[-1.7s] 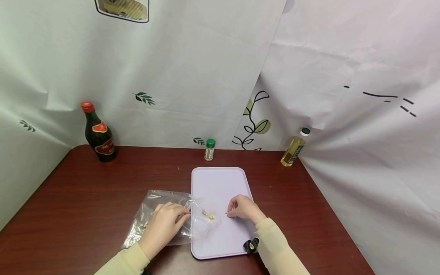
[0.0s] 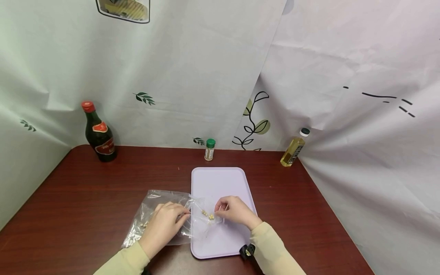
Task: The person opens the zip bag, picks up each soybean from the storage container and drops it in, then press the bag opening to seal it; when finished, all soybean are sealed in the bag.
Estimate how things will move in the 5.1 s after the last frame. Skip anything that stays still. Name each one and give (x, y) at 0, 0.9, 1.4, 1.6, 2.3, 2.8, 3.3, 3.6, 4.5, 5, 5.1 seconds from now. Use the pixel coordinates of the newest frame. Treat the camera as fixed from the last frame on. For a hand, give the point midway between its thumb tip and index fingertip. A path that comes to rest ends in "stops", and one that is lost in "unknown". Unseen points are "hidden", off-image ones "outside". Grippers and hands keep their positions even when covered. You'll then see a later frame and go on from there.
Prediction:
soybean: hidden hidden (225, 214) (225, 214) (223, 215) (219, 216) (211, 218) hidden hidden hidden hidden
right hand: (213, 216) (222, 212) (223, 214) (223, 216) (222, 216) (217, 218) (211, 220) (210, 216) (206, 205) (201, 208) (201, 210)

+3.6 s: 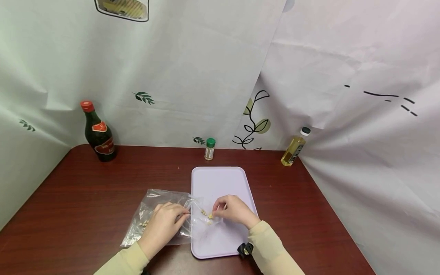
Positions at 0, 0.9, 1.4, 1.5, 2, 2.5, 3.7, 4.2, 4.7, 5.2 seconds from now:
clear plastic zip bag: (170, 217) (171, 218) (170, 219) (170, 219) (172, 218) (174, 215) (179, 201) (180, 199) (181, 198) (184, 195)
left hand: (184, 218) (184, 218) (184, 221) (185, 222) (186, 226) (196, 249) (175, 231) (167, 226) (161, 224) (154, 224)
right hand: (211, 216) (206, 205) (201, 208) (201, 210) (202, 212) (204, 211) (210, 206) (213, 205) stops

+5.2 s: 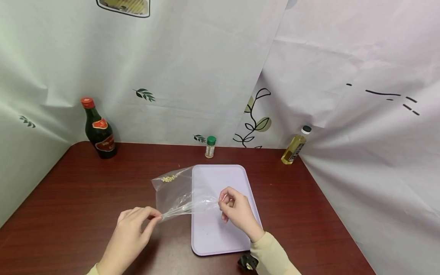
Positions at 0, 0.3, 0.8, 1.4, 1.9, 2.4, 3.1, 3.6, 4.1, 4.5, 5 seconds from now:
clear plastic zip bag: (184, 192) (185, 193) (185, 193) (184, 193) (184, 194) (184, 194) (182, 196) (182, 197) (179, 198) stops
left hand: (155, 222) (153, 221) (147, 218) (140, 212) (140, 212) (145, 215) (176, 214) (184, 214) (192, 219) stops
right hand: (216, 205) (216, 207) (213, 206) (208, 207) (210, 205) (212, 207) (205, 212) (202, 216) (194, 220) stops

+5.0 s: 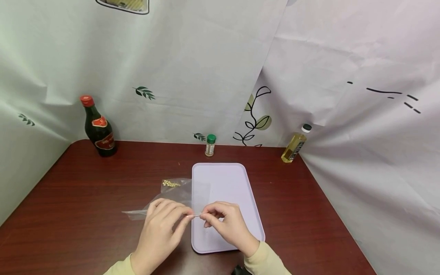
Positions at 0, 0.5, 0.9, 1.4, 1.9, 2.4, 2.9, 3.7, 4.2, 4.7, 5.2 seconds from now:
clear plastic zip bag: (179, 199) (179, 199) (179, 200) (179, 200) (179, 201) (180, 201) (180, 201) (179, 201) (180, 204) (182, 209) (180, 211)
left hand: (189, 218) (192, 220) (192, 222) (192, 222) (192, 222) (195, 222) (194, 222) (193, 223) (195, 226) (196, 230) (188, 231)
right hand: (196, 219) (197, 219) (196, 220) (197, 222) (197, 223) (198, 221) (198, 221) (196, 223) (197, 229) (201, 231) (202, 230)

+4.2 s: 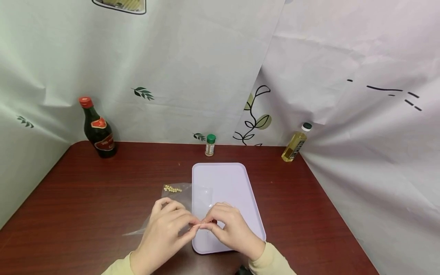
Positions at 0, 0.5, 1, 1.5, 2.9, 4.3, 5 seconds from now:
clear plastic zip bag: (179, 205) (181, 210) (179, 212) (178, 214) (185, 219) (160, 249) (149, 229)
left hand: (194, 227) (195, 231) (187, 232) (180, 231) (139, 231) (93, 228) (110, 182)
right hand: (197, 230) (201, 232) (201, 231) (206, 227) (220, 216) (218, 216) (181, 186)

